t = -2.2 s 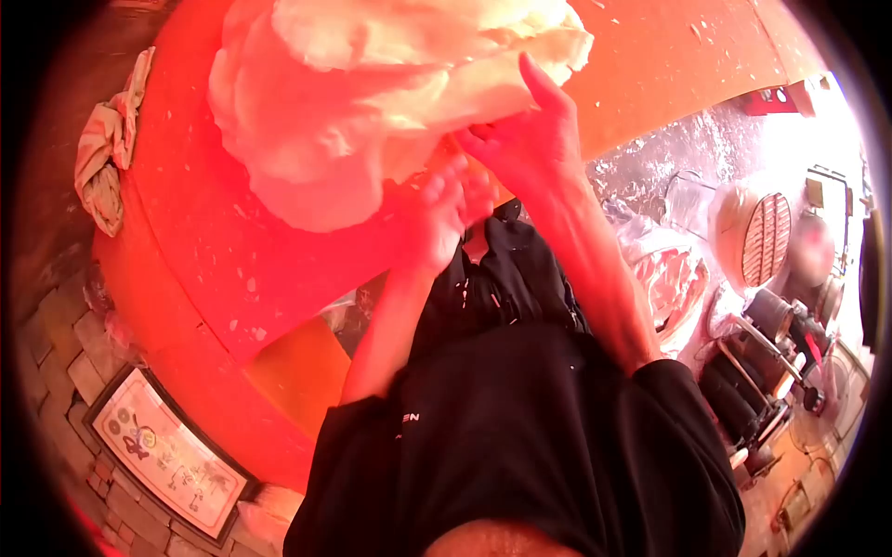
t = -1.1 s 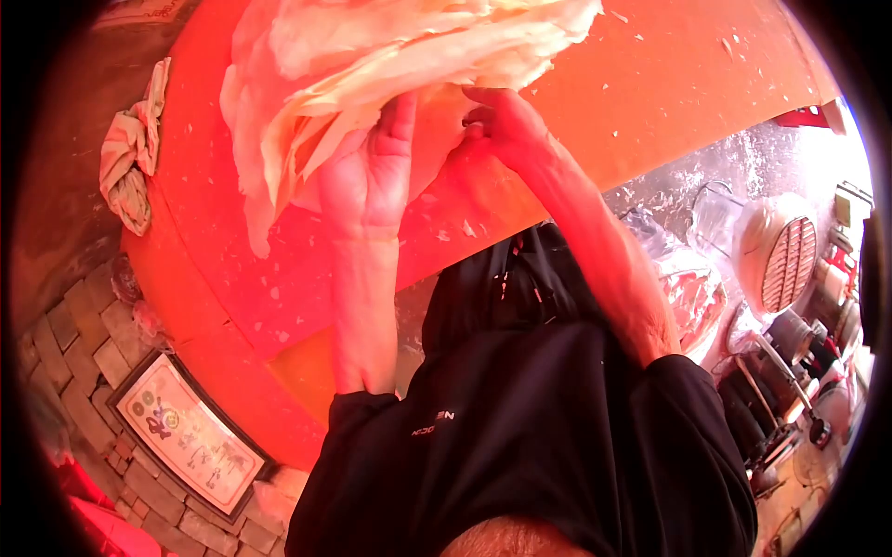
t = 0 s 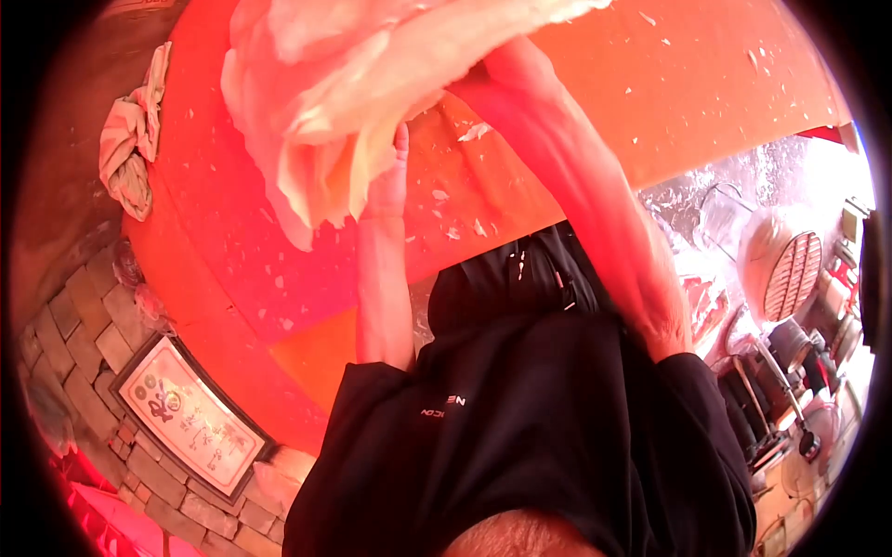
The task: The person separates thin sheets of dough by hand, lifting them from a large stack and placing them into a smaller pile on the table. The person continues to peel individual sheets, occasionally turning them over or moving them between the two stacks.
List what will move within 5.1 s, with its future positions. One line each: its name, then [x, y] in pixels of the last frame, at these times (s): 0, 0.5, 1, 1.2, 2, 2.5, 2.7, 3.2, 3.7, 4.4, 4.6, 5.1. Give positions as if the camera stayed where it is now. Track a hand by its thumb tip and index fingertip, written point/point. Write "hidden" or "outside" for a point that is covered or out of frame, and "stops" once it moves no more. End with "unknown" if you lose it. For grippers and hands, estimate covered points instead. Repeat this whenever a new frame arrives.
large stack of dough sheets: [369, 70] [424, 77] [399, 70] [414, 58] outside hidden hidden hidden hidden hidden hidden hidden
left hand: [345, 136]/[361, 116] [358, 140]/[376, 119] [376, 152]/[391, 140] [389, 142]/[403, 133] [525, 55]/[519, 54] [788, 55]/[766, 39] unknown
right hand: [443, 16]/[427, 11] [530, 98]/[503, 88] outside outside unknown

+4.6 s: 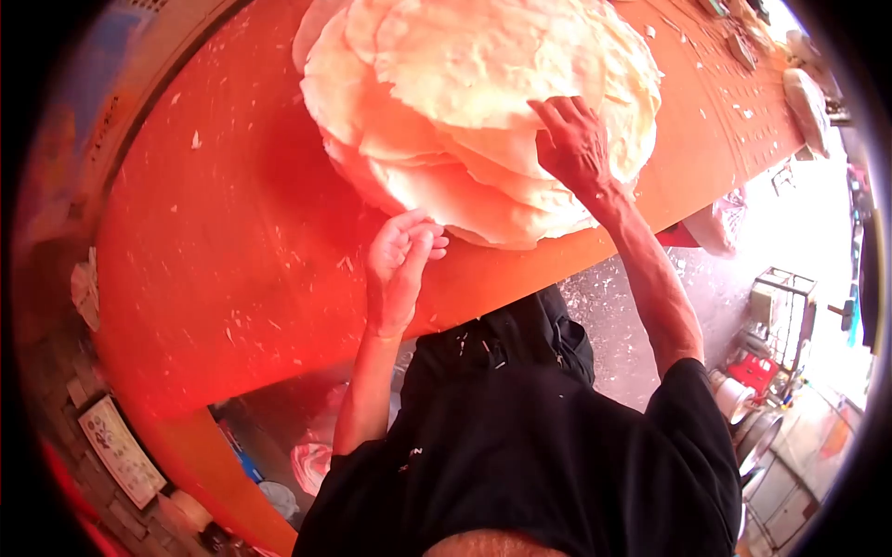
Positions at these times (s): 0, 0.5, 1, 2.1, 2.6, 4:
small pile of dough sheets: hidden [497, 52] [526, 70] outside [461, 21] [497, 36]
left hand: [426, 229]/[427, 212] [489, 179]/[493, 172] [526, 161]/[531, 159] [445, 107]/[447, 104] [425, 86]/[422, 81] [480, 122]/[485, 118]
right hand: [546, 129]/[531, 113] [579, 89]/[560, 87] [567, 143]/[553, 133] unknown

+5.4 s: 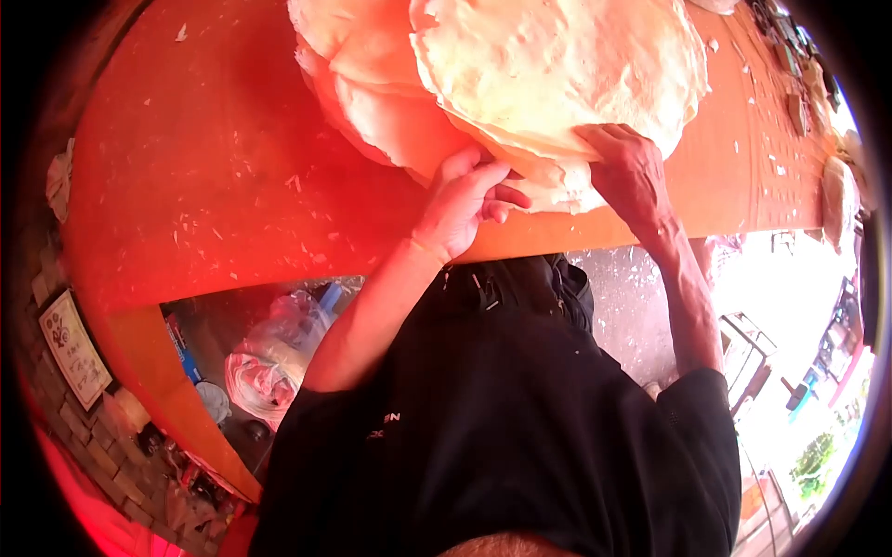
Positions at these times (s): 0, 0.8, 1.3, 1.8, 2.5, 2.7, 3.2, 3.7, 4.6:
small pile of dough sheets: [557, 70] [563, 67] [564, 71] [783, 126] [471, 56] [492, 76] [492, 61] [476, 75] [177, 216]
left hand: [506, 162]/[515, 162] [551, 171]/[548, 138] [532, 110]/[522, 92] [493, 114]/[502, 97] [316, 119]/[374, 76] [354, 110]/[381, 85] [358, 117]/[360, 97] [346, 122]/[349, 99] [165, 260]/[158, 239]
right hand: [602, 143]/[584, 126] [607, 125]/[607, 116] [566, 137]/[573, 114] unknown

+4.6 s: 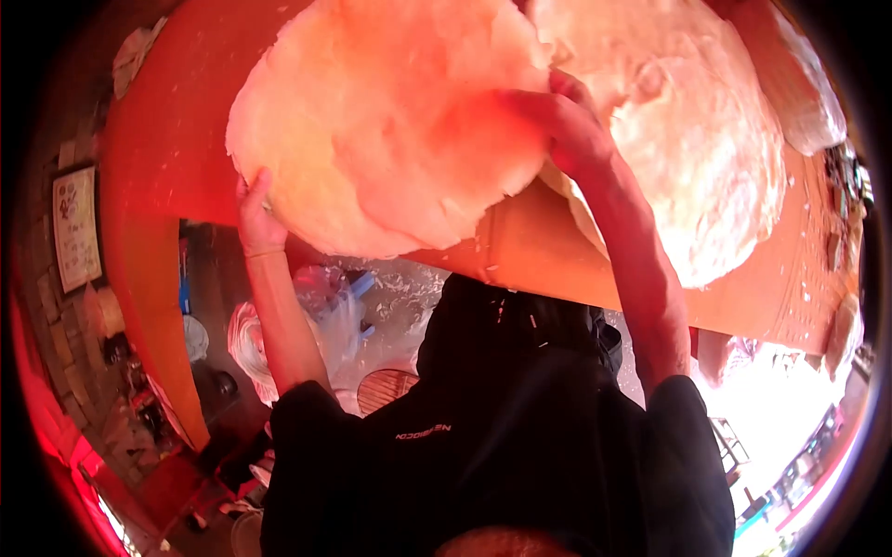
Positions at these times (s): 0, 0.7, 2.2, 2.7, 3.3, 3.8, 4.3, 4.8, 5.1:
small pile of dough sheets: [387, 123] [326, 143] [287, 140] [287, 140] [316, 141] [263, 150] [334, 138] [345, 138] [344, 136]
single round dough sheet: hidden hidden [237, 214] [329, 152] [345, 142] [227, 122] [238, 98] stops
left hand: [268, 170]/[264, 144] [276, 189]/[276, 184] [261, 239]/[262, 227] [265, 230]/[264, 216] [278, 214]/[275, 208] [173, 174]/[173, 168] [275, 201]/[262, 195] [295, 191]/[276, 191] [274, 189]/[255, 188]
right hand: [513, 92]/[502, 84] [426, 107]/[447, 83] [214, 318]/[188, 284] [361, 124]/[363, 97] [398, 98]/[403, 87] [220, 29]/[228, 13] [407, 76]/[418, 54] [411, 68]/[428, 48] [398, 75]/[399, 37]

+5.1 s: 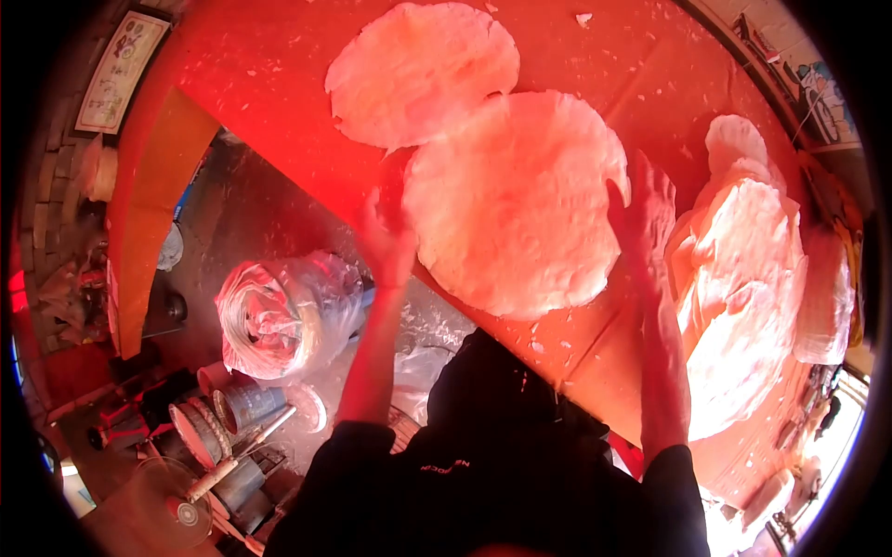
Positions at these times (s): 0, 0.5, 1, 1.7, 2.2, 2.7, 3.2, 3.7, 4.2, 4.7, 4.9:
small pile of dough sheets: [516, 203] [516, 203] [516, 203] [524, 205] [528, 212] [541, 209] stops
single round dough sheet: [422, 74] [421, 65] [478, 152] [530, 207] [538, 216] hidden hidden hidden hidden hidden hidden
bunch of thin dough sheets: hidden hidden hidden hidden hidden [738, 365] [771, 392] [786, 376] [760, 312] [762, 313] [752, 304]
left hand: [409, 204]/[382, 185] [367, 115]/[373, 119] [402, 208]/[413, 196] [409, 250]/[405, 242] [423, 247]/[413, 235] [511, 293]/[509, 276] [698, 378]/[696, 365] [712, 351]/[707, 337] [717, 337]/[718, 334] [718, 319]/[721, 331] [722, 321]/[723, 324]
right hand: [603, 190]/[626, 158] [559, 232]/[571, 192] [602, 215]/[610, 190] [622, 222]/[634, 216] [627, 225]/[636, 216] [672, 410]/[701, 392] [781, 425]/[782, 420] [799, 387]/[802, 383] [748, 348]/[750, 336] [717, 346]/[731, 333] [732, 334]/[736, 324]

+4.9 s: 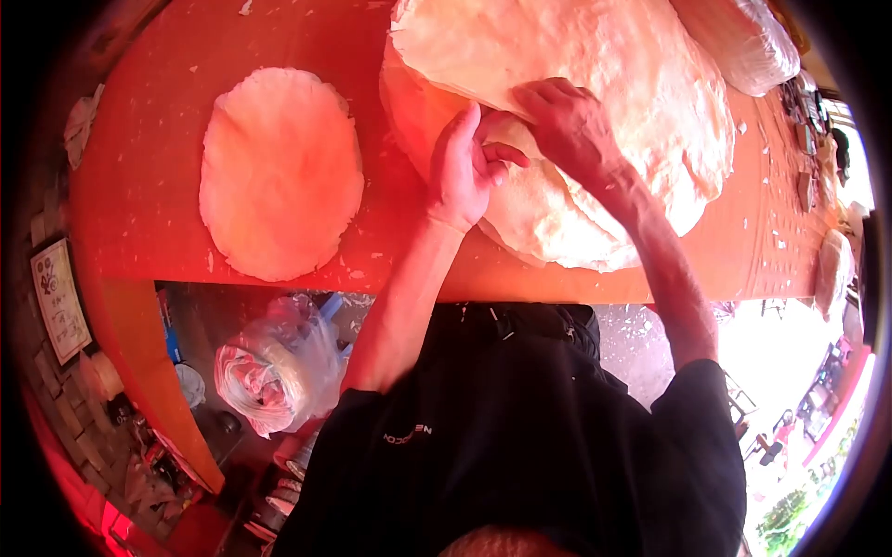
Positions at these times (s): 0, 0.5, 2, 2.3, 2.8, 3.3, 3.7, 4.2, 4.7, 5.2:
bunch of thin dough sheets: [530, 53] [529, 59] [615, 25] [605, 30] [602, 33] [627, 66] [649, 127] [653, 160] [658, 151] [656, 169]
left hand: [468, 108]/[500, 107] [474, 141]/[483, 137] [541, 79]/[548, 80] [547, 70]/[551, 70] [551, 64]/[560, 63] [582, 164]/[571, 168] [575, 170]/[569, 176] [574, 163]/[572, 173] [584, 169]/[592, 172] [589, 189]/[594, 192]
right hand: [539, 107]/[530, 92] [553, 118]/[543, 109] [628, 49]/[618, 42] [611, 67]/[600, 53] [598, 60]/[597, 50] [648, 96]/[637, 95] [670, 201]/[659, 180] [634, 232]/[643, 200] [664, 193]/[660, 175] [618, 221]/[625, 205]

